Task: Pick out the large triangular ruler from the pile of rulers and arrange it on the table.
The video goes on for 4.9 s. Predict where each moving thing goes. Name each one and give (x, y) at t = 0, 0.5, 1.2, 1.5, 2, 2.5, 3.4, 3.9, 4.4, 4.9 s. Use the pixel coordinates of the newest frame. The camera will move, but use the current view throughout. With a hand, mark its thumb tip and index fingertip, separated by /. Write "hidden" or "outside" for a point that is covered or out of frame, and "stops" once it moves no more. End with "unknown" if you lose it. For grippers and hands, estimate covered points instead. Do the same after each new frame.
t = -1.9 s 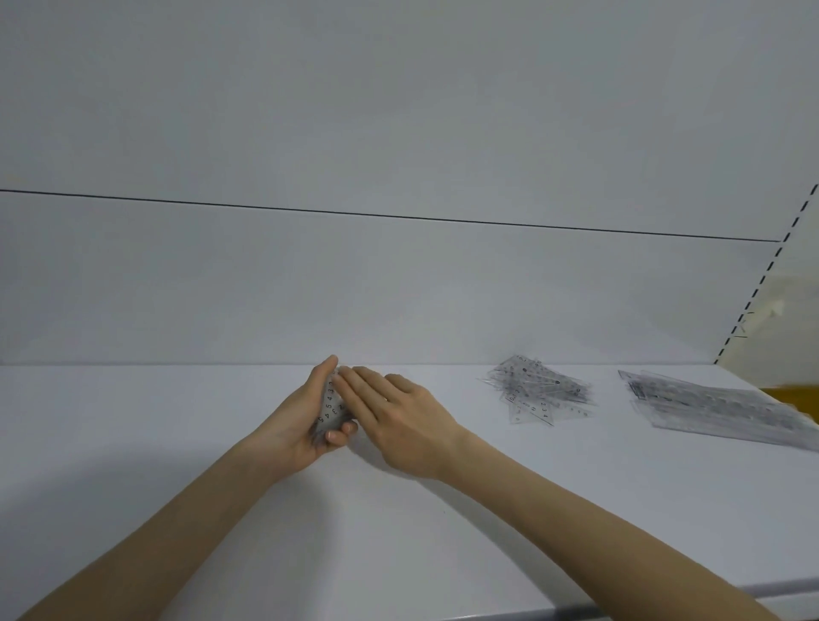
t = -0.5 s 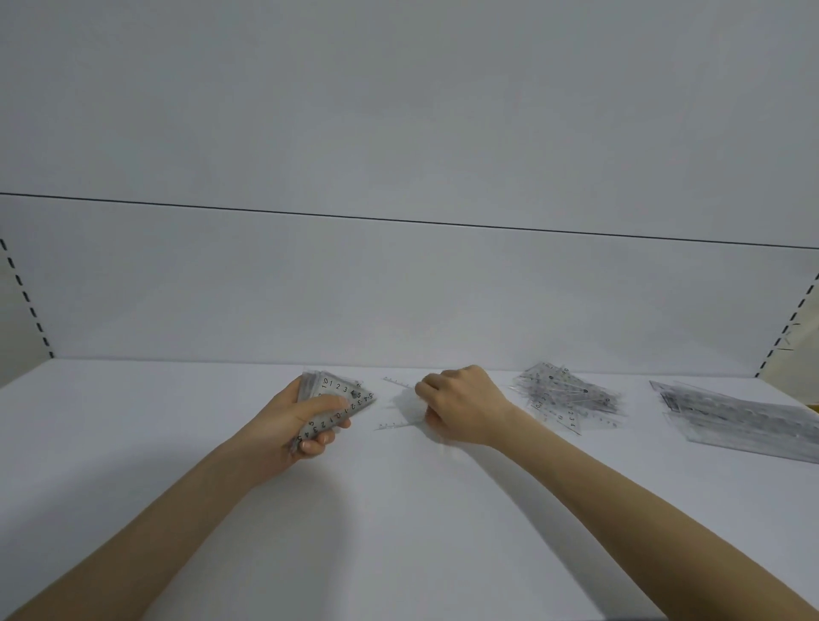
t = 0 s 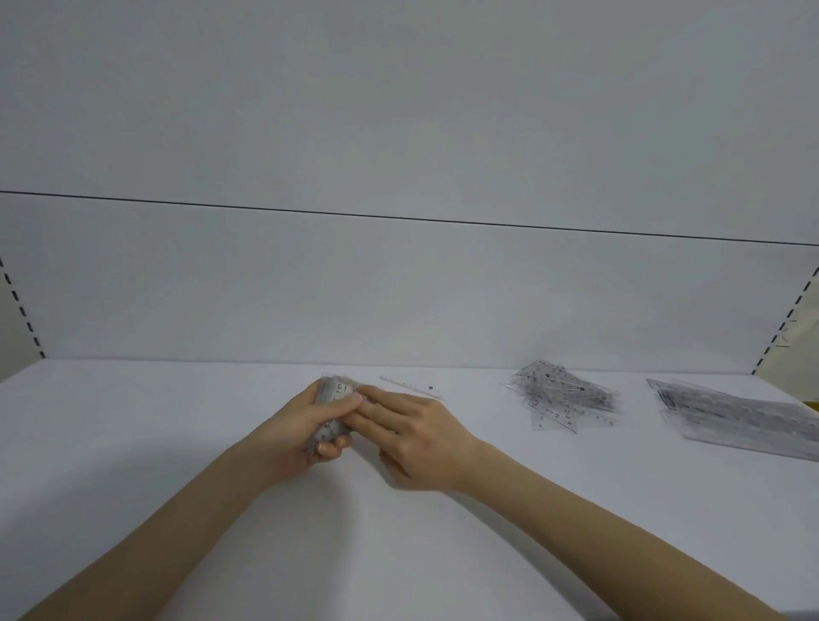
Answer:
thick stack of clear triangular rulers: (333, 407) (321, 404) (324, 401) (350, 408) (378, 440) (390, 473) (341, 415) (336, 417) (382, 438) (375, 431)
clear triangular ruler: (401, 417) (397, 419) (389, 438) (399, 499) outside (419, 486) hidden hidden hidden hidden
clear triangular ruler: (412, 388) (412, 388) (412, 388) (412, 388) (412, 388) (412, 388) (403, 388) (408, 536) (457, 469) (394, 420)
left hand: (373, 397)/(371, 397) (333, 410)/(332, 395) (337, 407)/(335, 393) (366, 412)/(361, 398) (399, 446)/(393, 426) (414, 429)/(417, 435) (352, 426)/(352, 405) (348, 423)/(348, 402) (400, 452)/(399, 423) (395, 475)/(413, 419)
right hand: (385, 423)/(348, 408) (414, 427)/(410, 414) (415, 443)/(410, 433) (412, 501)/(429, 490) outside/(406, 605) (452, 471)/(427, 454) (415, 401)/(429, 405) (429, 559)/(442, 527) (491, 489)/(472, 462) (425, 448)/(412, 407)

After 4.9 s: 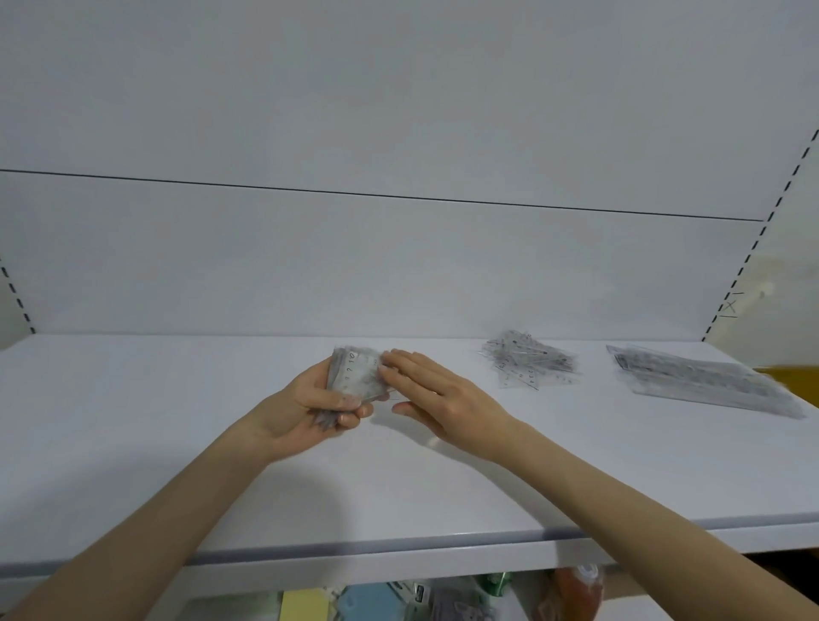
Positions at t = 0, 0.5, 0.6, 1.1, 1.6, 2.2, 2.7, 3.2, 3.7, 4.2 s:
thick stack of clear triangular rulers: (352, 380) (364, 373) (366, 374) (375, 375) (378, 355) stops
left hand: (367, 410)/(386, 371) (353, 388)/(396, 363) (370, 380)/(398, 369) (372, 403)/(388, 393) (372, 387)/(383, 369) (366, 383)/(368, 374) (362, 379)/(354, 366) (359, 378)/(351, 368) (356, 376)/(348, 365) (335, 375)/(335, 372)
right hand: (397, 397)/(386, 362) (404, 376)/(390, 356) (406, 375)/(390, 356) (388, 405)/(391, 374) (394, 382)/(406, 375) (387, 383)/(397, 362) (388, 377)/(402, 360) (395, 375)/(412, 359) (388, 374)/(407, 354) (418, 371)/(427, 371)

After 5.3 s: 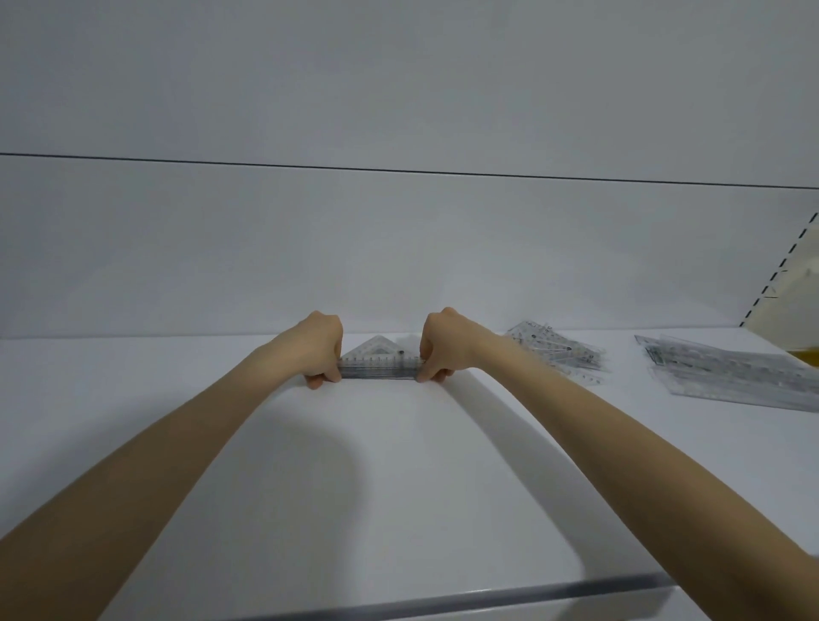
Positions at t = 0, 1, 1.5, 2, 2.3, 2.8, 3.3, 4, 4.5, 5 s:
thick stack of clear triangular rulers: (380, 360) (378, 360) (380, 359) (381, 359) (381, 359) (382, 359) (384, 358) (386, 349) (382, 339) (379, 338)
left hand: (328, 376)/(326, 376) (324, 384)/(327, 376) (323, 374)/(332, 364) (332, 380)/(334, 367) (355, 382)/(355, 362) (349, 381)/(347, 367) (332, 378)/(336, 364) (341, 367)/(347, 359) (339, 360)/(342, 350) (343, 358)/(340, 344)
right hand: (427, 374)/(440, 376) (424, 377)/(435, 359) (426, 376)/(437, 361) (418, 380)/(441, 361) (396, 381)/(426, 359) (400, 381)/(419, 366) (422, 379)/(434, 367) (429, 361)/(436, 357) (415, 355)/(425, 347) (409, 355)/(425, 334)

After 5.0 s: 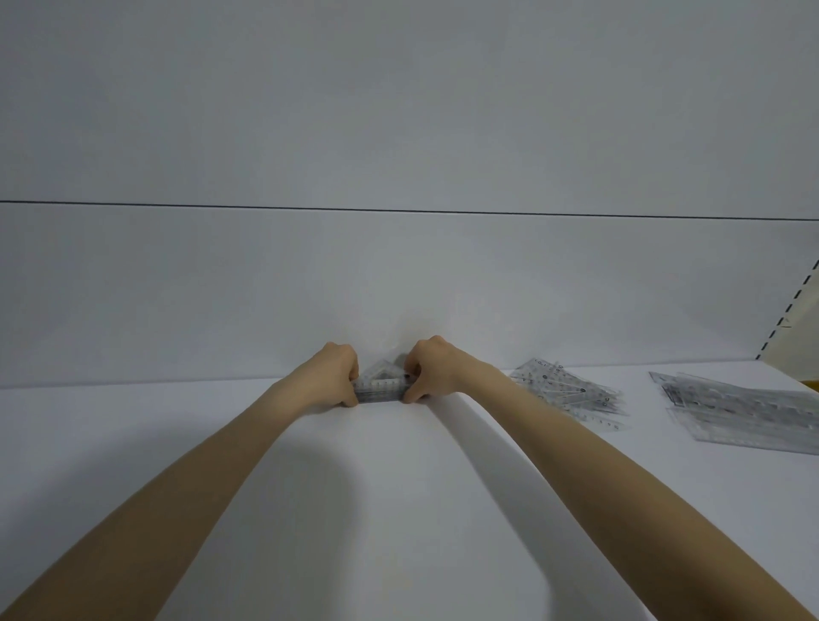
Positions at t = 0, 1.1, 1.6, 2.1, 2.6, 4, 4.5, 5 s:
left hand: (343, 403)/(341, 390) (338, 405)/(331, 402) (338, 409)/(330, 407) (338, 405)/(337, 407) (313, 428)/(304, 427) (558, 436)/(552, 435) (546, 410)/(545, 411) (535, 410)/(531, 378)
right hand: (413, 400)/(430, 378) (423, 399)/(437, 388) (426, 400)/(444, 393) (435, 400)/(442, 399) (439, 418)/(434, 384) (628, 429)/(604, 419) (588, 400)/(577, 389) (606, 372)/(594, 375)

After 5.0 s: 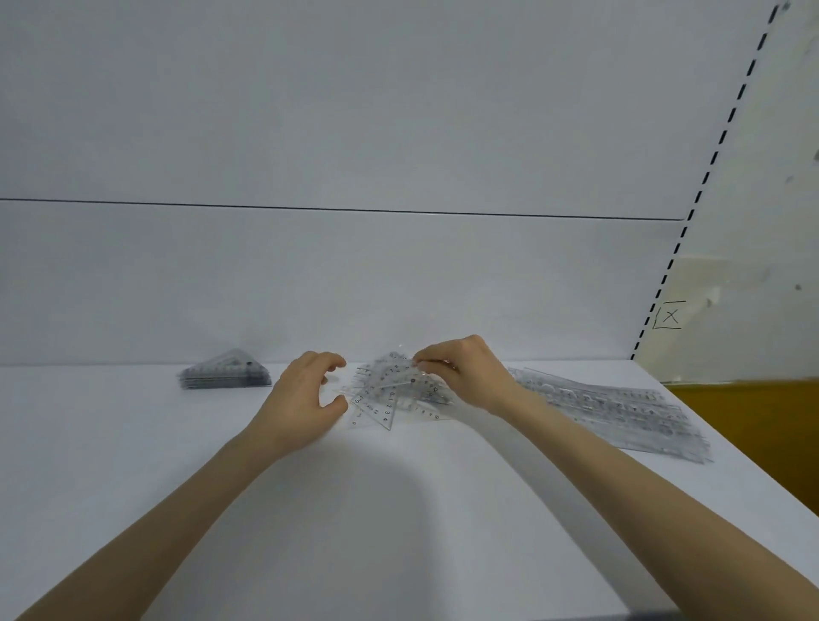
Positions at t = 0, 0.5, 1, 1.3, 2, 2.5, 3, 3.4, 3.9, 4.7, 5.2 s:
thin bunch of long clear set squares: (394, 371) (349, 387) (319, 395) (303, 395) (321, 413) (318, 424) (317, 428) (313, 410) (288, 405) (321, 392) (312, 390)
long clear set square: hidden hidden (396, 385) (394, 387) (413, 396) (331, 396) hidden hidden hidden hidden hidden
long clear set square: hidden hidden hidden hidden hidden hidden hidden (389, 390) (382, 385) (344, 390) hidden
left hand: (342, 396)/(347, 366) (371, 395)/(386, 367) (304, 402)/(329, 386) (293, 403)/(314, 374) (326, 403)/(349, 376) (309, 442)/(355, 401) (325, 416)/(354, 397) (335, 435)/(333, 402) (305, 428)/(311, 396) (334, 423)/(354, 377) (318, 398)/(334, 376)
right hand: (422, 362)/(415, 366) (371, 378)/(377, 386) (395, 394)/(399, 365) (412, 384)/(405, 376) (401, 349)/(394, 341) (331, 415)/(303, 363) (346, 379)/(351, 333) (381, 407)/(395, 370) (394, 384)/(374, 369) (348, 385)/(348, 380) (423, 346)/(423, 346)

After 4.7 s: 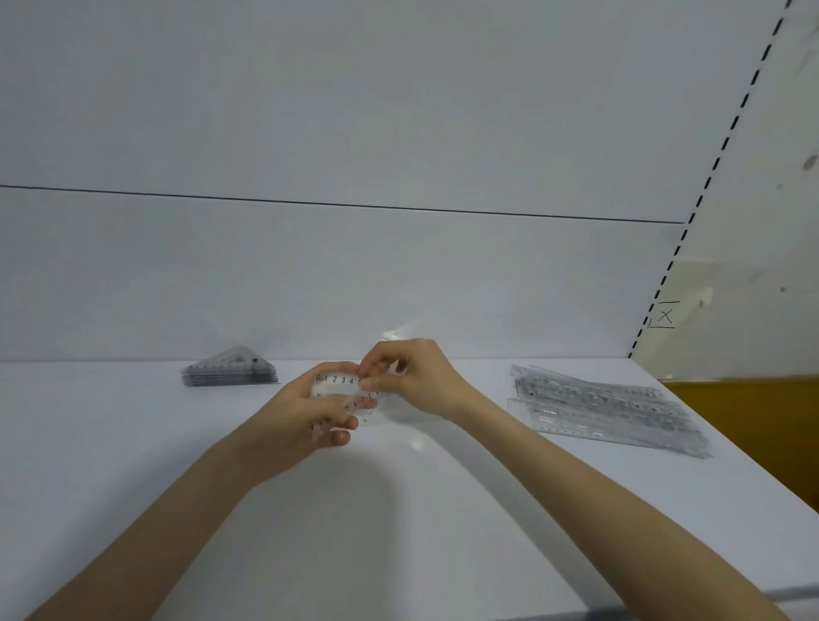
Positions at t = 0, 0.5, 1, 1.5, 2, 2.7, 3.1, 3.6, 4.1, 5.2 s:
thin bunch of long clear set squares: (338, 391) (326, 388) (334, 394) (325, 393) (324, 388) (327, 392) (335, 395) (348, 405) stops
long clear set square: hidden (392, 405) (392, 405) (384, 404) (382, 408) (381, 408) (367, 387) (363, 400) hidden hidden
long clear set square: hidden hidden hidden hidden hidden hidden hidden hidden (409, 376) (385, 380)
left hand: (353, 422)/(369, 375) (332, 397)/(349, 374) (353, 413)/(356, 378) (339, 408)/(349, 376) (333, 407)/(346, 370) (334, 411)/(351, 374) (343, 438)/(368, 383) (376, 434)/(388, 392) (359, 428)/(367, 400) (362, 453)/(384, 404)
right hand: (363, 383)/(363, 378) (435, 344)/(434, 344) (426, 380)/(429, 367) (396, 405)/(405, 390) (396, 411)/(408, 390) (404, 418)/(414, 405) (390, 387)/(392, 384) (368, 398)/(367, 385) (413, 373)/(440, 384) (394, 402)/(393, 376)

